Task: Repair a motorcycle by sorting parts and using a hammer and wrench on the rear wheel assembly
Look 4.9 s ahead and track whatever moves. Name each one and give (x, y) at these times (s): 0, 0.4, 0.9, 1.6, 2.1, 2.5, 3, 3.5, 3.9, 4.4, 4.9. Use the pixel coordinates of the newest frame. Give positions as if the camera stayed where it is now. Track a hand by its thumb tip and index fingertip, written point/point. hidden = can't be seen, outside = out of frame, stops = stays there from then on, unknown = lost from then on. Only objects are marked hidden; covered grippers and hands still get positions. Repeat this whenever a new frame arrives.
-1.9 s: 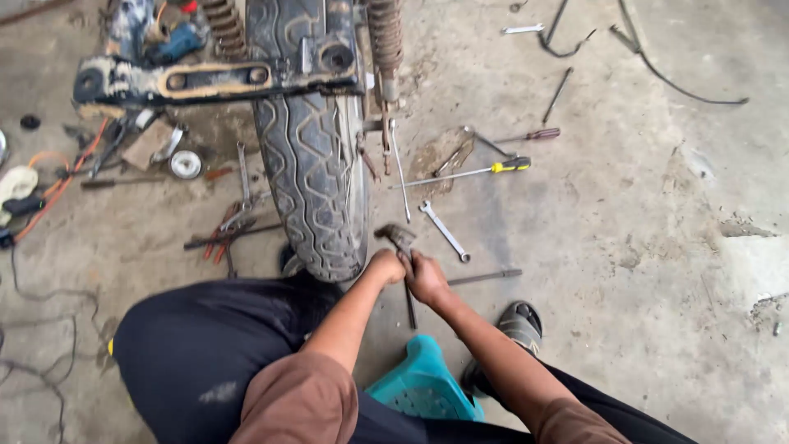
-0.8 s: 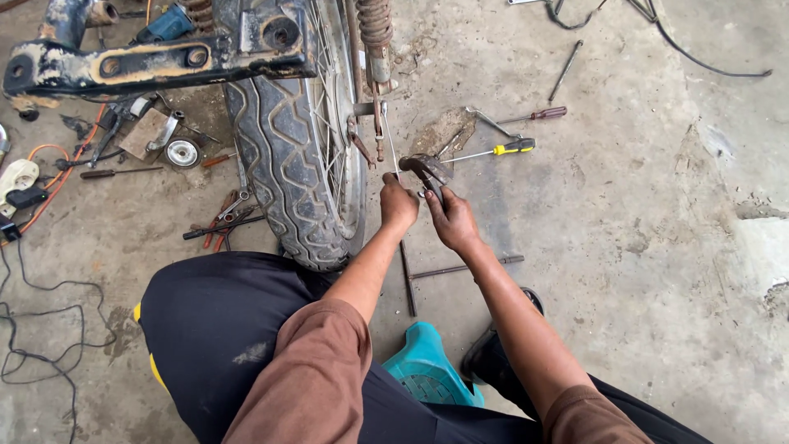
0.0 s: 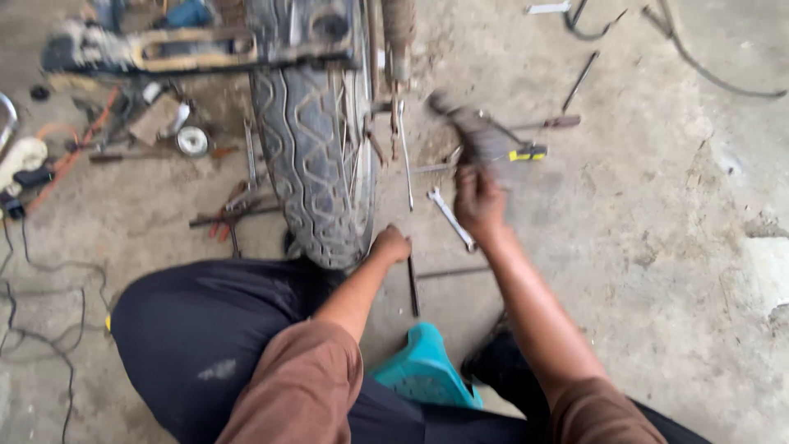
claw hammer: (477, 160) (457, 231) (487, 212) (474, 208) (479, 203) (495, 200) (493, 174) (482, 181) (485, 179) (485, 181) (481, 188)
long silver combination wrench: (406, 155) (406, 155) (402, 143) (404, 142) (413, 140) (414, 144) (415, 140) (415, 142) (418, 145) (414, 145) (411, 154)
left hand: (409, 236)/(392, 232) (403, 255)/(389, 256) (409, 173)/(406, 152) (410, 175)/(403, 155) (424, 179)/(416, 154) (423, 169)/(423, 162) (419, 149)/(422, 151) (412, 151)/(430, 167) (412, 145)/(425, 154) (408, 142)/(420, 153) (409, 156)/(421, 170)
right hand: (467, 161)/(453, 169) (446, 211)/(452, 227) (485, 192)/(477, 208) (472, 182)/(464, 199) (481, 174)/(470, 194) (501, 172)/(488, 190) (500, 144)/(484, 163) (474, 151)/(466, 174) (482, 148)/(470, 173) (481, 148)/(469, 171) (466, 159)/(459, 171)

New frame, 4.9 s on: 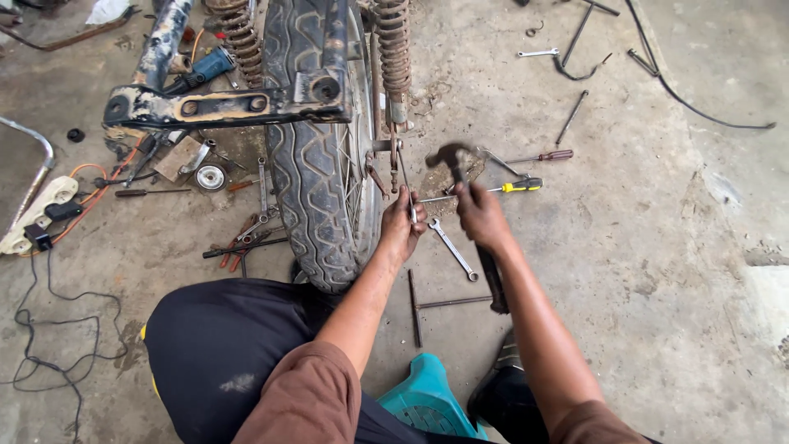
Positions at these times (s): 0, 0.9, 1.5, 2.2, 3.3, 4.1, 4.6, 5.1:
claw hammer: (472, 212) (496, 188) (459, 220) (468, 195) (427, 232) (445, 223) (471, 200) (472, 230)
left hand: (406, 184)/(417, 196) (408, 179)/(412, 195) (359, 203)/(389, 209) (381, 212)/(401, 214) (346, 217)/(353, 214) (381, 199)/(388, 204) (398, 201)/(401, 200) (408, 281)/(403, 285)
right hand: (458, 186)/(452, 197) (493, 177)/(481, 191) (444, 202)/(444, 227) (458, 186)/(448, 202) (420, 226)/(430, 239) (440, 207)/(434, 229) (478, 185)/(462, 208) (445, 222)/(444, 231)

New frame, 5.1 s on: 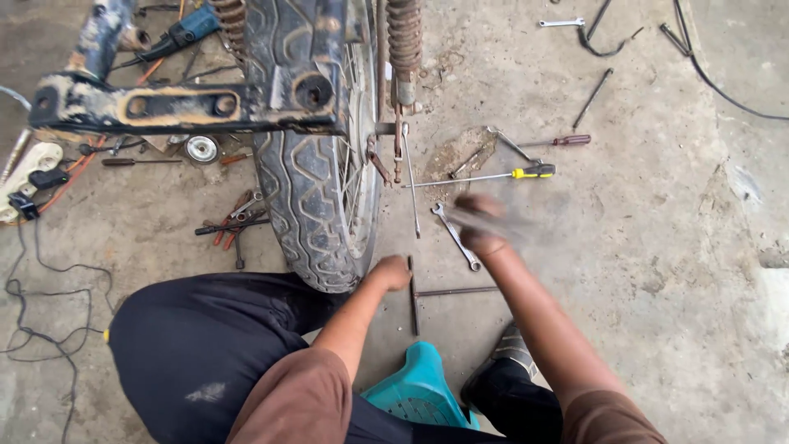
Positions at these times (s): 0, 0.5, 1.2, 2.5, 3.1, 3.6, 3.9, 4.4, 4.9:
claw hammer: (483, 224) (475, 254) (486, 220) (480, 217) (475, 219) (515, 200) (505, 188) (504, 191) (504, 196)
long silver combination wrench: (412, 180) (408, 173) (402, 163) (402, 164) (404, 162) (420, 172) (421, 171) (423, 166) (414, 159)
left hand: (412, 270)/(407, 273) (422, 223)/(394, 218) (409, 184)/(410, 183) (409, 179)/(410, 178) (412, 182)/(411, 181) (422, 172)/(430, 175) (422, 176)/(431, 179) (429, 163)/(427, 165) (421, 157)/(420, 161)
right hand: (455, 215)/(454, 224) (442, 237)/(452, 253) (494, 193)/(475, 222) (491, 187)/(466, 213) (485, 189)/(462, 215) (544, 175)/(508, 192) (529, 163)/(493, 183) (527, 166)/(493, 188) (522, 166)/(491, 191)

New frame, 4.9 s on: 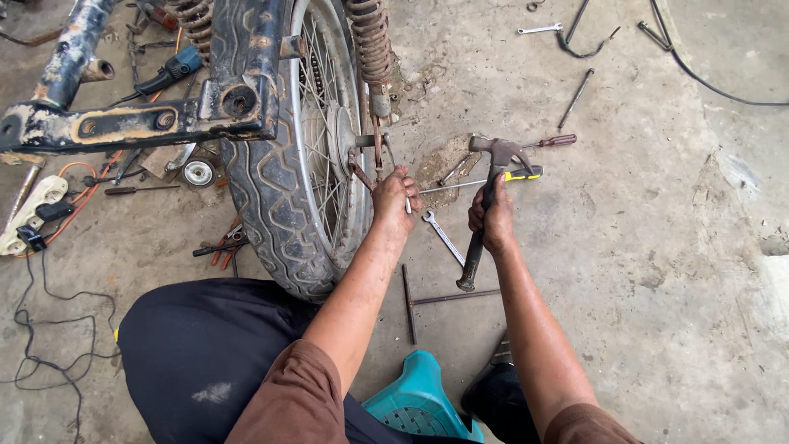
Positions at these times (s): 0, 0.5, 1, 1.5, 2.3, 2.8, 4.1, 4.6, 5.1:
claw hammer: (488, 203) (458, 203) (434, 241) (464, 225) (488, 248) (489, 218) stops
long silver combination wrench: (397, 173) (387, 178) (393, 187) (393, 187) (393, 187) (393, 155) (396, 142) (389, 142) (386, 142)
left hand: (403, 170)/(402, 175) (385, 172)/(393, 180) (340, 222)/(346, 219) (339, 221)/(358, 219) (410, 224)/(396, 213) (411, 284)/(415, 279) (336, 126)/(306, 103) (336, 119)/(318, 64) (329, 118)/(313, 82)
right hand: (503, 174)/(475, 199) (460, 179)/(454, 190) (419, 229)/(432, 244) (455, 235)/(451, 218) (432, 215)/(455, 213) (389, 154)/(397, 154) (395, 145)/(398, 117) (382, 144)/(386, 136) (390, 140)/(392, 132)

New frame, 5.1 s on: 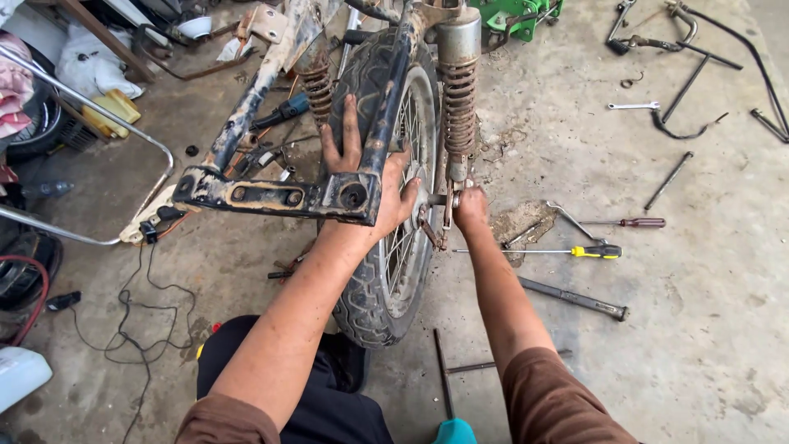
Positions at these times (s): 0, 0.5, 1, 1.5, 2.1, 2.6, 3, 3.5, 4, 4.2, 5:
long silver combination wrench: (459, 197) (467, 245) (457, 242) (454, 230) (450, 238) (449, 246) (455, 230) (466, 180) (466, 177) (465, 180) (468, 185)
right hand: (463, 197)/(466, 189) (459, 213)/(459, 224) (456, 221)/(458, 208) (453, 209)/(455, 202) (444, 226)/(452, 211) (444, 229)/(451, 217) (452, 251)/(454, 252) (470, 169)/(470, 148) (466, 168)/(474, 156) (462, 160)/(468, 157) (474, 166)/(473, 161)

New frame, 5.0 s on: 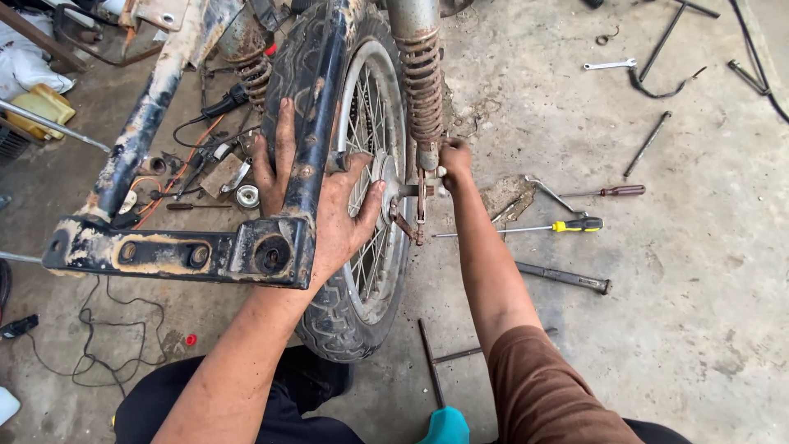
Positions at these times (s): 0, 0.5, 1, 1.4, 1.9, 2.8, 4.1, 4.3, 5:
long silver combination wrench: (444, 166) (456, 222) (442, 208) (445, 213) (447, 199) (445, 186) (459, 241) (448, 242) (439, 244)
right hand: (448, 146)/(446, 140) (441, 182)/(435, 194) (434, 177)/(431, 203) (433, 177)/(435, 198) (430, 184)/(428, 188) (437, 185)/(436, 202) (462, 223)/(438, 242) (451, 222)/(442, 231) (437, 230)/(443, 208)

